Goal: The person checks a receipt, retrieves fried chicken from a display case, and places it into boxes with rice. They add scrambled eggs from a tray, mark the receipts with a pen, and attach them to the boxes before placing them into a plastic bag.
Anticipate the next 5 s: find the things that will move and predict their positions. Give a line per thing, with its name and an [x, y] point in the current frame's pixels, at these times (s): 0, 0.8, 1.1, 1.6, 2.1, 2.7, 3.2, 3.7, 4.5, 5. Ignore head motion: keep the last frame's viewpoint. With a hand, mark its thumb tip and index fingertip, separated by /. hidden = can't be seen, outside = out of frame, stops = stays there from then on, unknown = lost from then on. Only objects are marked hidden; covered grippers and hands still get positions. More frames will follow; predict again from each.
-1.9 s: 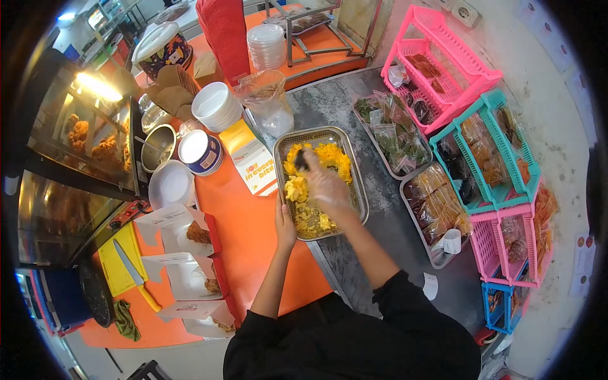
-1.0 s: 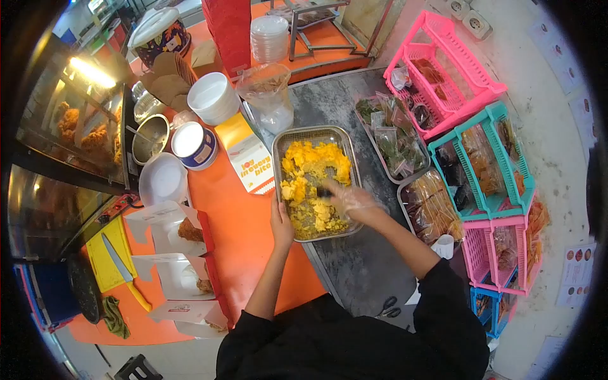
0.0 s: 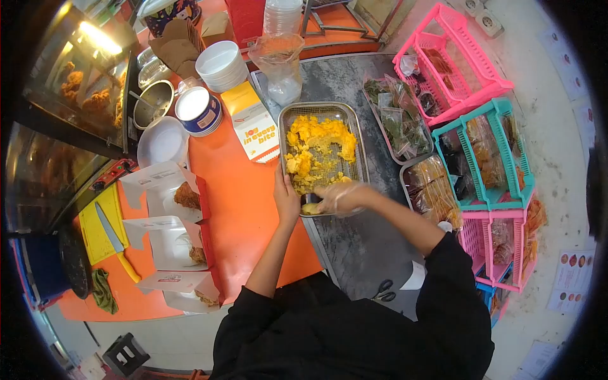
black scoop: [312, 207] [347, 203] [294, 179] [160, 207] [217, 163] [336, 167] stops
long printed receipt: hidden hidden hidden hidden [188, 311] [202, 302] [208, 320] stops
left hand: [286, 174]/[281, 161] [285, 178]/[276, 164] [150, 224]/[139, 197] [148, 308]/[132, 294] [191, 326]/[177, 318] [206, 320]/[198, 312] [215, 346]/[213, 338] [215, 349]/[212, 341] stops
right hand: [321, 202]/[319, 188] [343, 214]/[348, 190] [284, 181]/[298, 189] [159, 214]/[156, 201] [197, 208]/[181, 189] [286, 271]/[282, 263] [289, 298]/[284, 291] [291, 296]/[287, 289] [277, 296]/[277, 287] [276, 300]/[270, 294]

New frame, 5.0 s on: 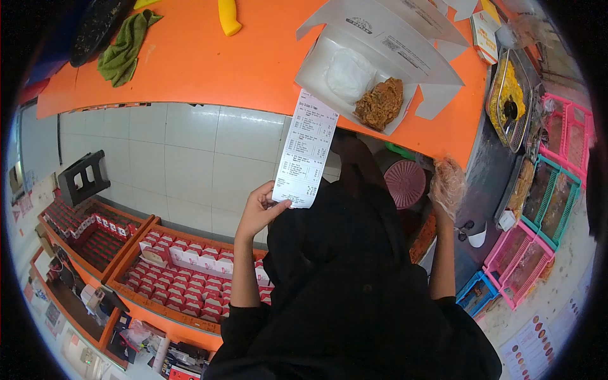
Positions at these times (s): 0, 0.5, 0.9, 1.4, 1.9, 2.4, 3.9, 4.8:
left hand: [289, 203]/[289, 189] [289, 202]/[289, 188] [289, 203]/[289, 188] [289, 204]/[290, 189] [288, 203]/[288, 187] [287, 200]/[287, 184] [509, 142]/[510, 126] [544, 141]/[536, 111]
right hand: [442, 170]/[442, 161] [441, 169]/[444, 158] [439, 168]/[440, 160] [439, 168]/[441, 158] [439, 163]/[439, 157] [436, 162]/[437, 154] [546, 133]/[545, 135] [552, 133]/[553, 122]

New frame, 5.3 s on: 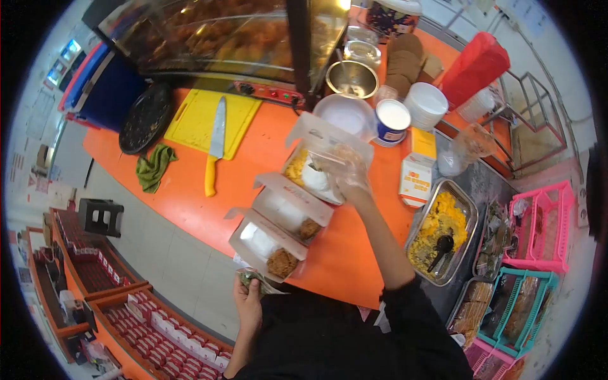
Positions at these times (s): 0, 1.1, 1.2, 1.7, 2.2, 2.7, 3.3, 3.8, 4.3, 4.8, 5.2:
long printed receipt: hidden [245, 260] [245, 260] [236, 275] [237, 284] [261, 299] [277, 307] [263, 304] [256, 302] [249, 295] [242, 290]
curled white paper slip: [458, 339] [458, 339] [458, 339] [458, 339] [458, 339] [458, 339] [451, 341] outside stops
green sauce packet: [249, 278] [275, 195] stops
green sauce packet: [249, 280] [256, 228] stops
left hand: [258, 278]/[253, 271] [215, 255]/[216, 244] [225, 266]/[228, 258] [235, 287]/[240, 285] [233, 290]/[235, 271] [255, 301]/[257, 286] [273, 306]/[274, 289] [250, 305]/[252, 287] [248, 303]/[247, 283] [239, 299]/[238, 278] [238, 296]/[238, 275]
right hand: [331, 167]/[331, 155] [303, 299]/[301, 284] [306, 311]/[308, 299] [286, 324]/[284, 317] [306, 332]/[304, 327] [436, 371]/[433, 369] [459, 355]/[464, 351] [454, 328]/[456, 330] [458, 327]/[460, 325] [455, 323]/[460, 323] [460, 334]/[462, 331]

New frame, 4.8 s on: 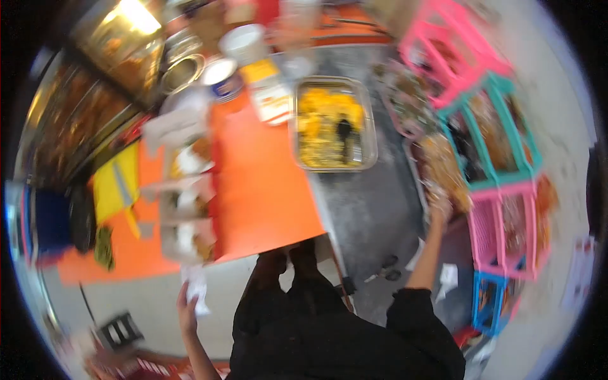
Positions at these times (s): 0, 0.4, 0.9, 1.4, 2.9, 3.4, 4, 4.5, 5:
long printed receipt: [197, 289] [192, 288] [185, 287] [182, 291] [192, 287] [193, 286] [194, 284] [207, 287] [215, 280]
red-brown sauce packet: [436, 195] [420, 196] [162, 143] [164, 140] hidden [188, 141] stops
red-brown sauce packet: hidden hidden hidden hidden [253, 194] [261, 192] [152, 179] hidden hidden
left hand: [198, 299]/[188, 282] [196, 297]/[186, 280] [191, 298]/[180, 280] [189, 312]/[173, 290] [199, 313]/[183, 289] [200, 314]/[188, 291] [199, 312]/[192, 295] [211, 306]/[201, 288] [226, 296]/[214, 280]
right hand: [429, 192]/[437, 190] [418, 193]/[418, 189] [164, 145]/[162, 142] [164, 138]/[166, 131] [219, 207]/[222, 193] [224, 201]/[230, 185] [119, 200]/[116, 193] [204, 222]/[205, 220] [457, 196]/[471, 201]

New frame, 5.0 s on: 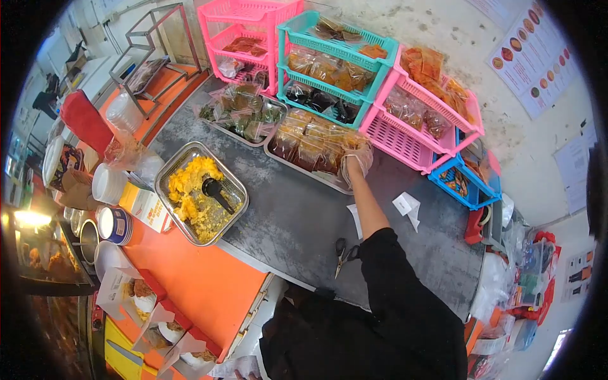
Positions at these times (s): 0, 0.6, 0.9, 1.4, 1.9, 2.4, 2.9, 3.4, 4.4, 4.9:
meal box with chicken, rice and egg: [133, 294] [133, 294] [133, 294] [133, 294] [133, 294] [133, 294] [139, 297] [144, 294] [453, 247] [462, 225]
long printed receipt: [236, 368] [232, 373] [218, 369] [218, 369] [218, 369] [218, 369] [216, 374] [220, 370] [228, 364] [225, 370]
yellow-handled knife: [133, 359] [133, 359] [133, 359] [133, 359] [132, 358] [135, 375] [140, 374] stops
red-brown sauce packet: [350, 157] [228, 365] [180, 370] stops
left hand: [254, 372]/[235, 368] outside/[237, 379] outside outside [138, 376]/[122, 372] outside [198, 373]/[196, 368] [206, 369]/[198, 370] [192, 370]/[194, 357] [199, 370]/[199, 360]
right hand: [345, 146]/[361, 137] [217, 356]/[215, 353] [195, 373]/[188, 366] outside/[142, 373] [160, 379]/[147, 372] outside [152, 289]/[158, 285] [161, 293]/[161, 281] [456, 272]/[458, 263] [215, 324]/[213, 316]

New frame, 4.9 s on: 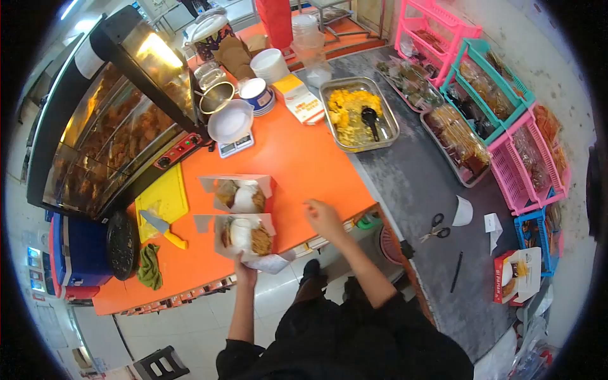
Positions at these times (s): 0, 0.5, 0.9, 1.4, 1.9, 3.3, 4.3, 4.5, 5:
meal box with chicken and rice: [241, 195] [254, 202] [298, 213] [484, 301] [508, 280] stops
meal box with chicken and rice: [243, 236] [235, 248] [240, 259] [435, 302] [489, 304] stops
long printed receipt: [271, 263] [260, 280] [250, 294] [412, 338] [466, 332] [464, 326] stops
black pen: [457, 272] [457, 272] [457, 272] [457, 272] [457, 272] hidden [496, 362] [481, 337] [494, 346]
white printed receipt: [88, 60] hidden hidden hidden hidden [113, 40] [467, 332] [492, 323] [496, 326]
small white order label: hidden hidden hidden hidden hidden hidden hidden [470, 327] [470, 314]
left hand: [239, 252]/[245, 245] [226, 268]/[237, 256] [225, 269]/[238, 256] [412, 307]/[418, 293] [477, 306]/[475, 300] [115, 55]/[89, 50] [456, 329]/[471, 324] [478, 319]/[492, 310] [490, 318]/[497, 300]
right hand: [311, 210]/[313, 203] [281, 207]/[284, 202] [323, 241]/[323, 244] [473, 326]/[480, 315] [501, 332]/[501, 327] [380, 358]/[378, 344] [488, 346]/[492, 344] [459, 338]/[467, 333] [481, 335]/[492, 330]

